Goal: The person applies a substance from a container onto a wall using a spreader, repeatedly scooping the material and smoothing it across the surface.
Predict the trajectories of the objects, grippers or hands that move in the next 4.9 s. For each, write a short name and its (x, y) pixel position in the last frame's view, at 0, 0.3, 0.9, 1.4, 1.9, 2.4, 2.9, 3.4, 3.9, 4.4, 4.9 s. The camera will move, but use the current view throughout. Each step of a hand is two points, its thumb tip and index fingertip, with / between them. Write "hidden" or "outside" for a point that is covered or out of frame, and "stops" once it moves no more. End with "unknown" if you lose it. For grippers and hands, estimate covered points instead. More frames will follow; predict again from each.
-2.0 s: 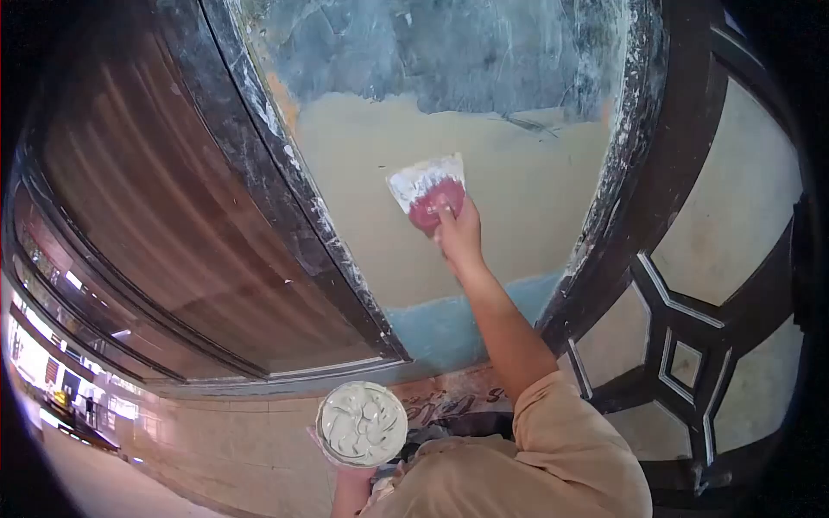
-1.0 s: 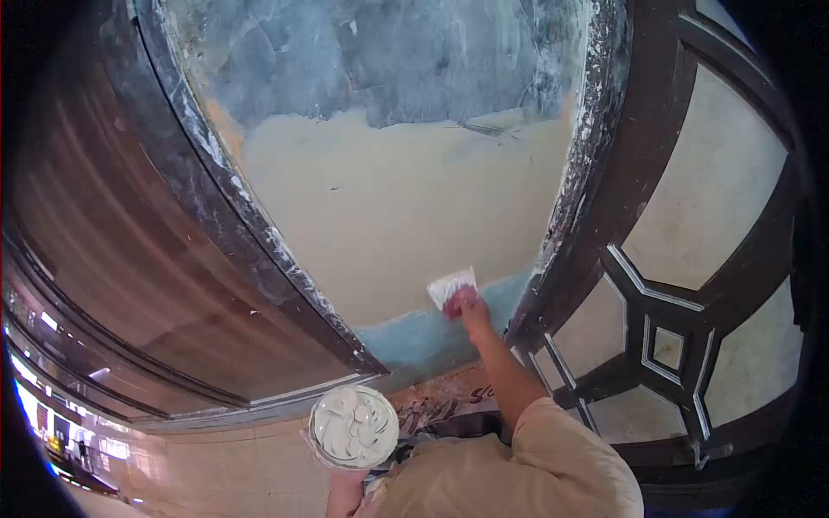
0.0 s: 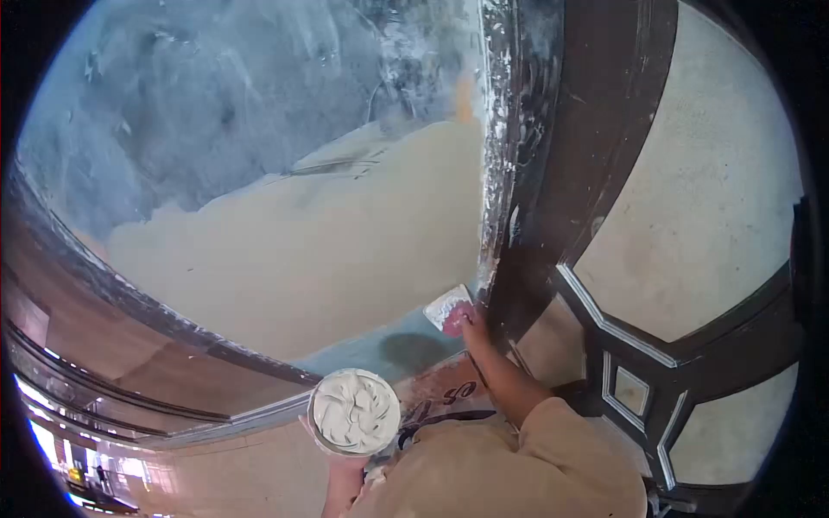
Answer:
red putty spreader: (451, 311) (448, 285) (443, 324) (416, 296) (383, 318) (268, 319) (216, 363) (220, 361) (315, 277) (296, 128) (281, 121)
round container of white putty: (354, 412) (358, 407) (368, 395) (340, 386) (309, 374) (274, 367) (268, 371) (276, 374) (292, 364) (322, 371) (314, 378)
right hand: (458, 310)/(464, 303) (455, 281)/(452, 282) (452, 332)/(456, 322) (441, 307)/(436, 289) (408, 327)/(401, 306) (284, 345)/(273, 338) (223, 355)/(214, 351) (231, 351)/(226, 349) (317, 266)/(322, 229) (300, 113)/(301, 82) (300, 90)/(278, 77)

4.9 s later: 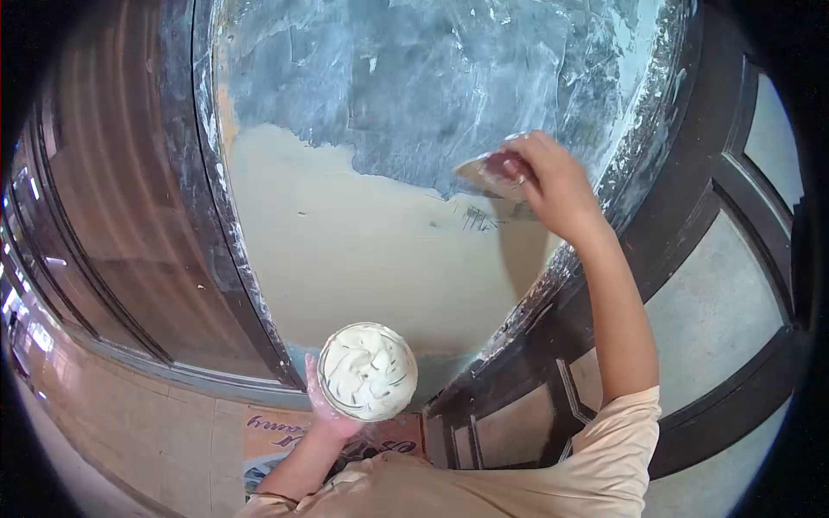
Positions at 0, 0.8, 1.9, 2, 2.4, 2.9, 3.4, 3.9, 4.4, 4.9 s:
red putty spreader: (494, 174) (510, 178) (515, 193) (480, 222) (450, 223) (444, 186) (396, 181) (371, 131) (326, 114) (271, 126)
round container of white putty: (367, 372) (371, 365) (373, 359) (371, 358) (344, 351) (323, 344) (305, 346) (293, 348) (281, 348) (266, 351)
left hand: (309, 356)/(360, 336) (313, 346)/(365, 327) (334, 350)/(368, 330) (332, 348)/(364, 328) (305, 341)/(343, 320) (283, 335)/(319, 313) (275, 338)/(306, 317) (256, 340)/(282, 318) (244, 338)/(272, 318) (232, 342)/(258, 325)
right hand: (517, 165)/(512, 147) (520, 167)/(524, 151) (527, 190)/(537, 177) (493, 223)/(499, 211) (470, 212)/(473, 195) (458, 190)/(464, 175) (413, 185)/(420, 174) (385, 123)/(392, 114) (337, 114)/(342, 106) (286, 117)/(292, 107)

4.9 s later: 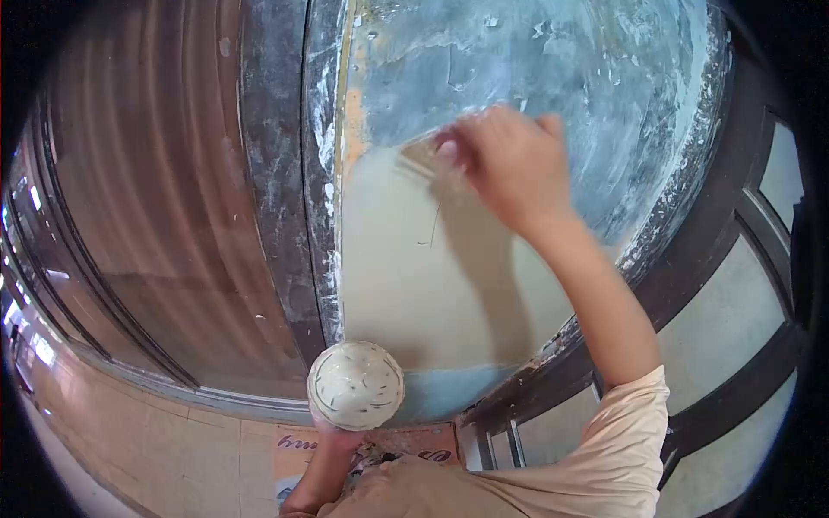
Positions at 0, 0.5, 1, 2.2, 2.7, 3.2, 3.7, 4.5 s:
red putty spreader: (434, 155) (384, 138) (452, 188) (510, 353) (517, 353) (533, 340) (535, 354) (511, 354)
round container of white putty: (356, 386) (331, 388) (331, 387) (443, 380) (460, 385) (476, 389) (490, 393) (471, 377)
left hand: (314, 381)/(344, 359) (287, 380)/(323, 360) (287, 378)/(323, 359) (391, 391)/(425, 349) unknown
right hand: (453, 149)/(464, 140) (403, 129)/(419, 117) (470, 182)/(481, 173) (529, 356)/(524, 346) (531, 368)/(521, 366) (536, 372)/(537, 371) (549, 363)/(551, 353) (524, 356)/(518, 348)

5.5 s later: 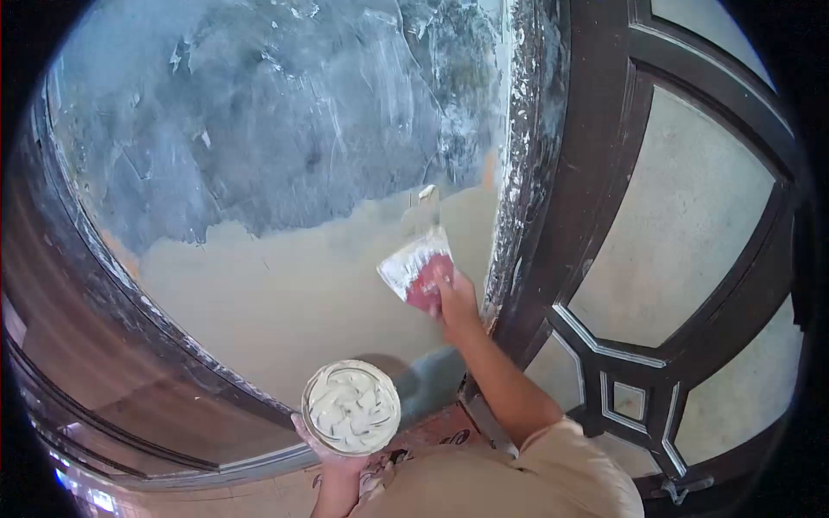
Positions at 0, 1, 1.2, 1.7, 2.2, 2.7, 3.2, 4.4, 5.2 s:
red putty spreader: (418, 271) (440, 283) (441, 312) (443, 351) (438, 292) (411, 251) (399, 242) (415, 277) (428, 310)
round container of white putty: (351, 407) (365, 411) (360, 410) (362, 413) (366, 413) (382, 410) (373, 414) (369, 402) (357, 407)
left hand: (291, 415)/(328, 376) (304, 420)/(343, 382) (301, 417)/(342, 381) (299, 423)/(336, 385) (304, 419)/(341, 384) (321, 414)/(362, 379) (315, 423)/(350, 384) (311, 407)/(345, 373) (299, 403)/(339, 378)
right hand: (436, 266)/(430, 269) (456, 285)/(450, 282) (459, 314)/(452, 313) (453, 346)/(459, 339) (449, 292)/(454, 286) (431, 252)/(437, 245) (419, 253)/(415, 251) (431, 284)/(430, 272) (444, 312)/(439, 312)

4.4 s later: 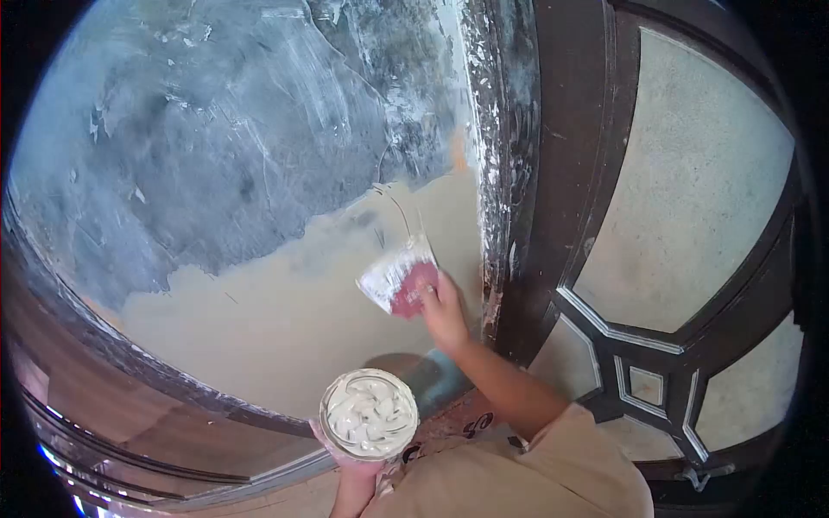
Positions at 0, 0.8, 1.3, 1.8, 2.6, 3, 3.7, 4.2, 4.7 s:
red putty spreader: (402, 278) (423, 309) (430, 336) (411, 277) (447, 211) (459, 224) (429, 214) (445, 224) (452, 252)
round container of white putty: (369, 414) (361, 419) (353, 421) (355, 420) (379, 410) (385, 404) (396, 398) (389, 399) (386, 397)
left hand: (311, 427)/(342, 388) (303, 421)/(340, 392) (299, 416)/(336, 393) (302, 416)/(336, 395) (323, 413)/(358, 381) (327, 409)/(363, 376) (336, 405)/(371, 371) (330, 403)/(370, 371) (330, 411)/(363, 375)
right hand: (419, 283)/(418, 270) (439, 310)/(435, 309) (445, 327)/(439, 340) (422, 277)/(419, 278) (464, 210)/(456, 211) (476, 223)/(468, 221) (447, 216)/(445, 214) (465, 219)/(461, 218) (464, 248)/(462, 245)

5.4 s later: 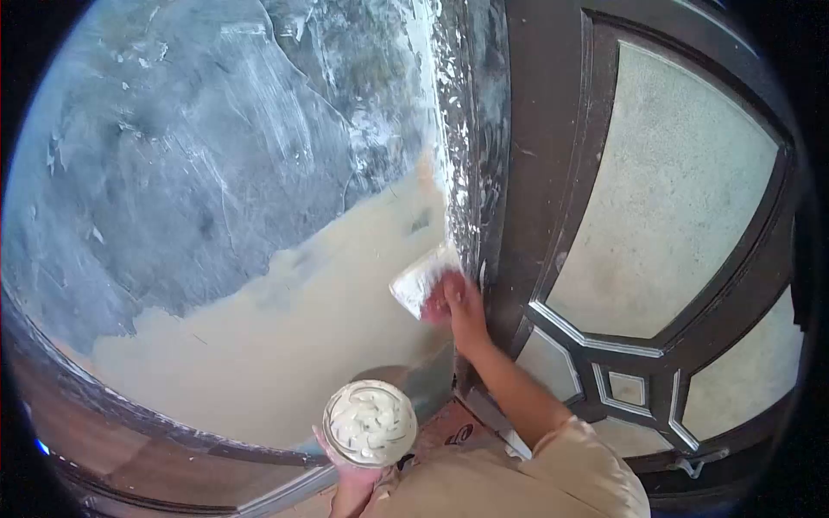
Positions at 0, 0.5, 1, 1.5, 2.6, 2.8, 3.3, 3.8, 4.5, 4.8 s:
red putty spreader: (429, 285) (433, 300) (437, 342) (403, 280) (429, 346) (389, 300) (414, 374) (415, 377) (407, 381) (380, 283)
round container of white putty: (369, 422) (368, 428) (369, 433) (363, 445) (377, 454) (388, 449) (369, 458) (330, 486) (307, 502) (320, 499)
left hand: (311, 436)/(341, 400) (316, 438)/(346, 404) (314, 439)/(345, 405) (308, 456)/(336, 422) (338, 480)/(348, 439) (339, 468)/(360, 429) (338, 479)/(346, 441) (289, 502)/(302, 468) (270, 516)/(286, 484) (283, 511)/(300, 475)
right hand: (447, 287)/(443, 286) (452, 293)/(445, 289) (451, 330)/(448, 338) (414, 284)/(412, 278) (439, 349)/(439, 342) (408, 302)/(407, 294) (423, 375)/(426, 365) (417, 368)/(417, 367) (418, 376)/(415, 378) (397, 291)/(396, 286)

